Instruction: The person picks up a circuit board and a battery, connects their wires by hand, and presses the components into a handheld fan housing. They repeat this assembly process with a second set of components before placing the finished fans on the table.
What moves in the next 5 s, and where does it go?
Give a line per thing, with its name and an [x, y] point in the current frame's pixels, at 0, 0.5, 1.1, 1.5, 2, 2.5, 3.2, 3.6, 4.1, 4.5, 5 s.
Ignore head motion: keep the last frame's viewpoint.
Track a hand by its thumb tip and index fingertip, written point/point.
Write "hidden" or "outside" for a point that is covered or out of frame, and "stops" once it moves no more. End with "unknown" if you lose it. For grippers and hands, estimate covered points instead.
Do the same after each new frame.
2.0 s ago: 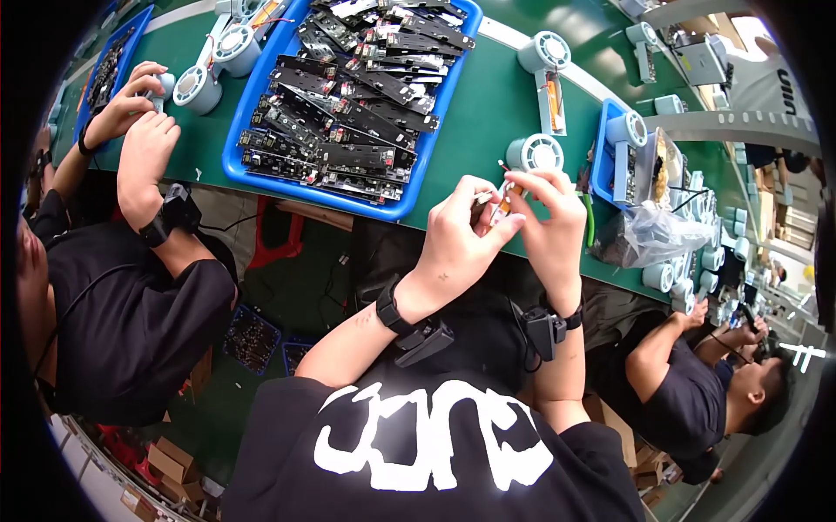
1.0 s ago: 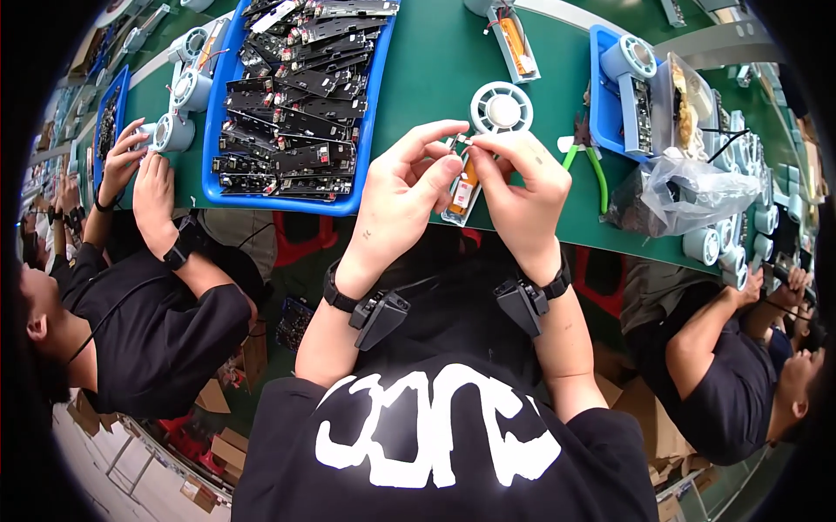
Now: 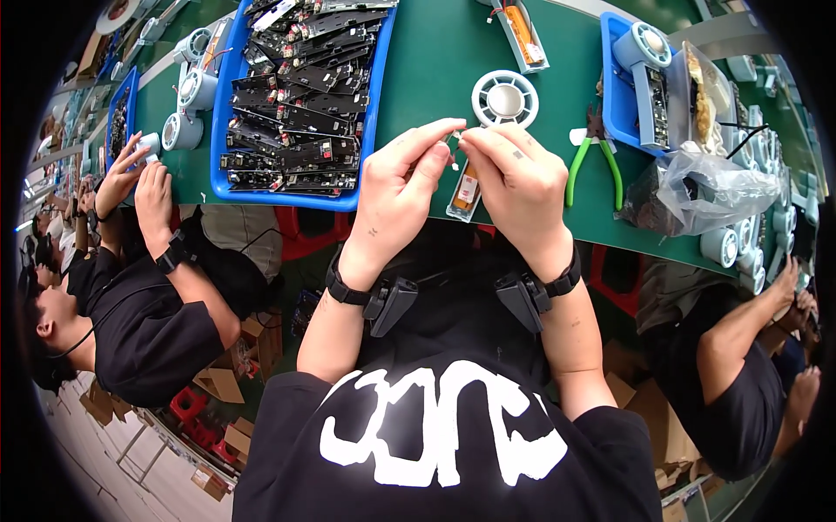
narrow black circuit board: [449, 146] [451, 164] [488, 204] [530, 208] [533, 193] [533, 194] [529, 190] [533, 195] [527, 185] [557, 168] [559, 173]
left hand: [444, 148]/[455, 123] [444, 164]/[465, 137] [461, 205]/[482, 174] [463, 165]/[469, 149] [503, 159]/[511, 148] [508, 160]/[516, 150] [508, 153]/[508, 146] [511, 159]/[512, 152] [514, 164]/[513, 155] [529, 160]/[515, 158] [525, 166]/[515, 168]
right hand: [465, 144]/[470, 136] [467, 157]/[469, 150] [477, 204]/[493, 164] [529, 197]/[537, 154] [538, 186]/[528, 142] [533, 185]/[527, 141] [526, 179]/[528, 137] [529, 185]/[532, 143] [532, 179]/[532, 142] [558, 173]/[561, 141] [564, 176]/[559, 148]

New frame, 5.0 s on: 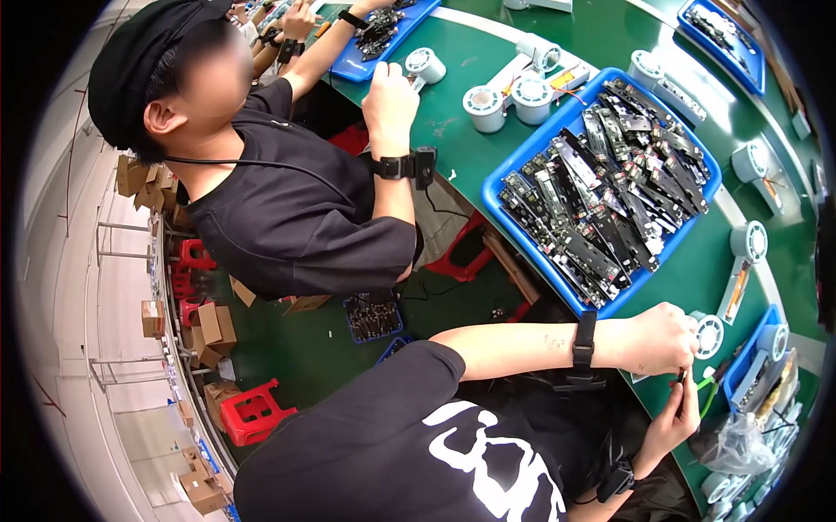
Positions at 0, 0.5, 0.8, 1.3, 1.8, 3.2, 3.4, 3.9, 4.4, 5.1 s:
left hand: [675, 367]/[670, 364] [666, 357]/[681, 352] [658, 333]/[671, 320] [673, 354]/[681, 351] [678, 363]/[685, 360] [673, 365]/[681, 364] [674, 368]/[686, 364] [665, 363]/[679, 351] [666, 343]/[677, 341] [661, 339]/[678, 338]
right hand: [682, 386]/[692, 367] [670, 380]/[682, 360] [682, 385]/[696, 362] [676, 381]/[695, 361] [671, 383]/[689, 362] [667, 384]/[678, 361] [668, 383]/[680, 360] [672, 384]/[677, 363] [684, 367]/[679, 351] [675, 365]/[672, 353]

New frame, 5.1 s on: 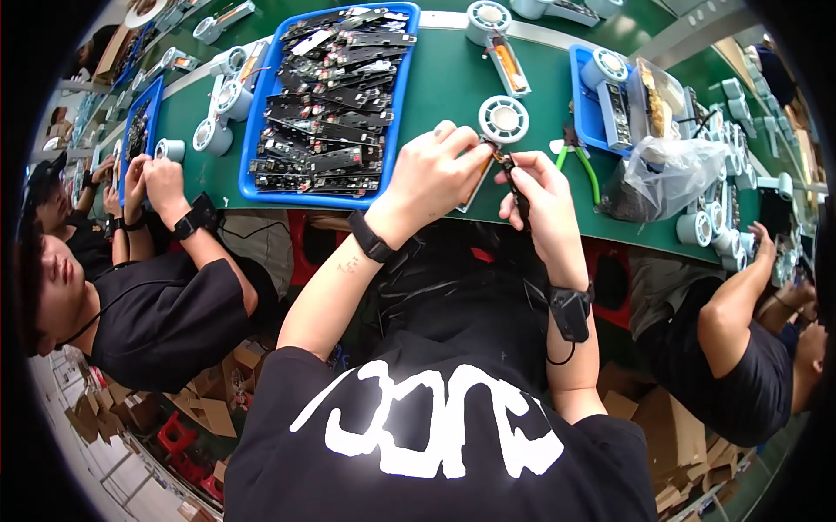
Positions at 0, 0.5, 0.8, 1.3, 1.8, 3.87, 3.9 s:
light blue handheld fan housing with orange battery: [495, 141] [495, 144] [465, 138] [479, 145] [485, 146] outside outside
narrow black circuit board: [515, 185] [525, 164] [497, 176] [507, 185] [509, 186] hidden hidden
left hand: [474, 163]/[487, 148] [503, 179]/[501, 166] [488, 176]/[488, 145] [497, 183]/[506, 154] [490, 180]/[503, 157] [504, 196]/[491, 207] [502, 195]/[489, 206]
right hand: [511, 170]/[500, 164] [520, 172]/[527, 152] [507, 163]/[515, 142] [516, 161]/[531, 146] [516, 156]/[534, 152] outside outside

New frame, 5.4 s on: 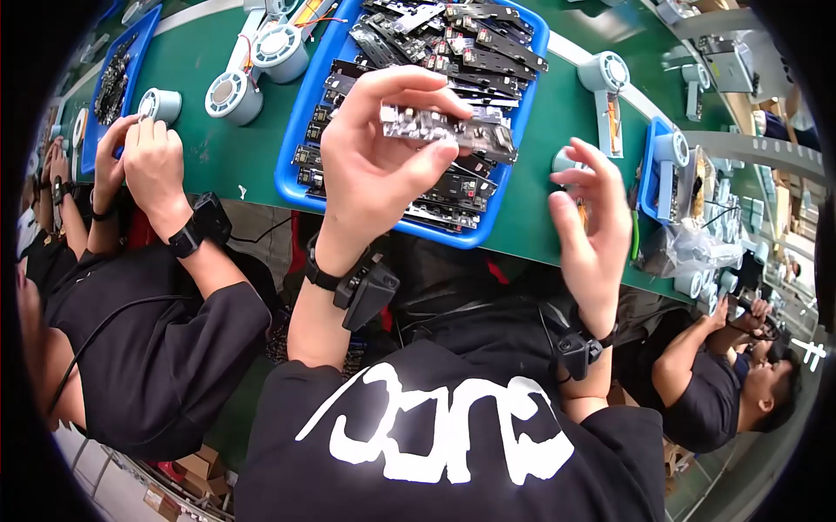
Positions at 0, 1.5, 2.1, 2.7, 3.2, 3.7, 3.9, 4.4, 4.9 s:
narrow black circuit board: [448, 132] [557, 228] [547, 231] [532, 208] [508, 205] [516, 207] [514, 210] [514, 212] [523, 225]
left hand: [459, 144]/[448, 109] [567, 236]/[566, 218] [556, 224]/[570, 212] [555, 205]/[557, 197] [543, 201]/[543, 193] [548, 208]/[544, 198] [551, 212]/[545, 201] [550, 211]/[545, 200] [530, 204]/[530, 175]
right hand: [560, 187]/[594, 139] [581, 229]/[589, 219] [565, 227]/[572, 218] [580, 205]/[590, 186] [561, 202]/[564, 194] [557, 207]/[563, 193] [562, 215]/[568, 198] [554, 211]/[557, 199] [554, 208]/[558, 199]

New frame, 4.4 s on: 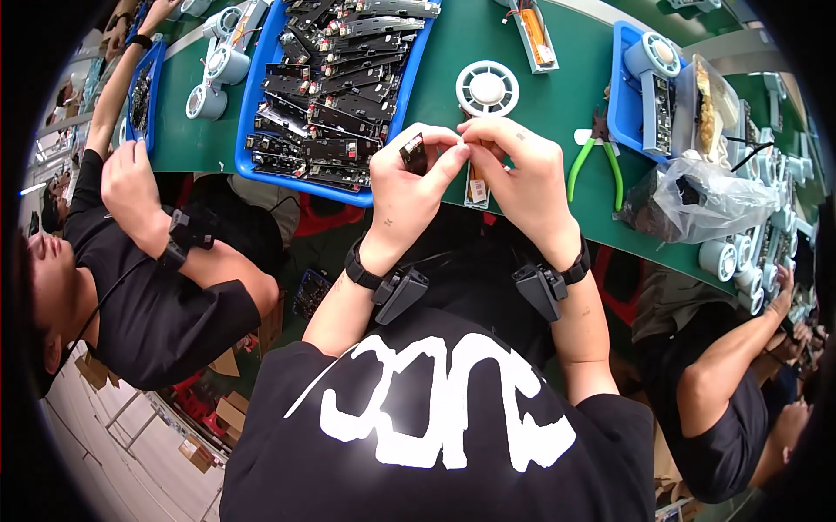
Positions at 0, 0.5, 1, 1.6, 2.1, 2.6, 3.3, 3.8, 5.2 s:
narrow black circuit board: [414, 155] [429, 168] [438, 172] [438, 163] [437, 162] [443, 163] [453, 165] [458, 169] [528, 199]
left hand: [462, 149]/[457, 138] [422, 143]/[441, 114] [450, 155]/[448, 125] [444, 151]/[452, 125] [440, 159]/[453, 131] [446, 158]/[461, 134] [457, 165]/[469, 135] [445, 144]/[460, 116] [499, 155]/[506, 147]
right hand: [472, 150]/[469, 133] [468, 146]/[467, 134] [464, 143]/[466, 136] [464, 144]/[464, 135] [462, 150]/[463, 142] [468, 150]/[473, 140] [474, 149]/[478, 139] [495, 182]/[499, 156] [528, 190]/[534, 149]

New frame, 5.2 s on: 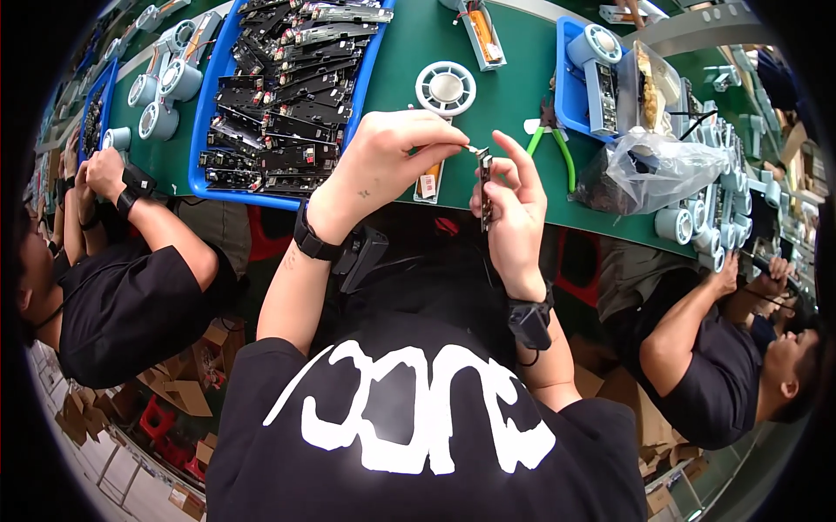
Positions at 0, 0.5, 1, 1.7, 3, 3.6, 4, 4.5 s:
narrow black circuit board: [485, 191] [491, 175] [491, 174] [482, 162] [495, 157] [500, 166] [497, 161] [493, 154]
left hand: [454, 149]/[460, 141] [467, 141]/[470, 129] [468, 141]/[467, 134] [468, 140]/[465, 134] [439, 142]/[429, 107] [427, 118]/[420, 99] [431, 109]/[419, 101] [431, 119]/[428, 110]
right hand: [484, 182]/[486, 142] [499, 148]/[477, 126] [497, 146]/[475, 126] [484, 150]/[474, 123] [494, 155]/[479, 131] [496, 151]/[483, 130] unknown

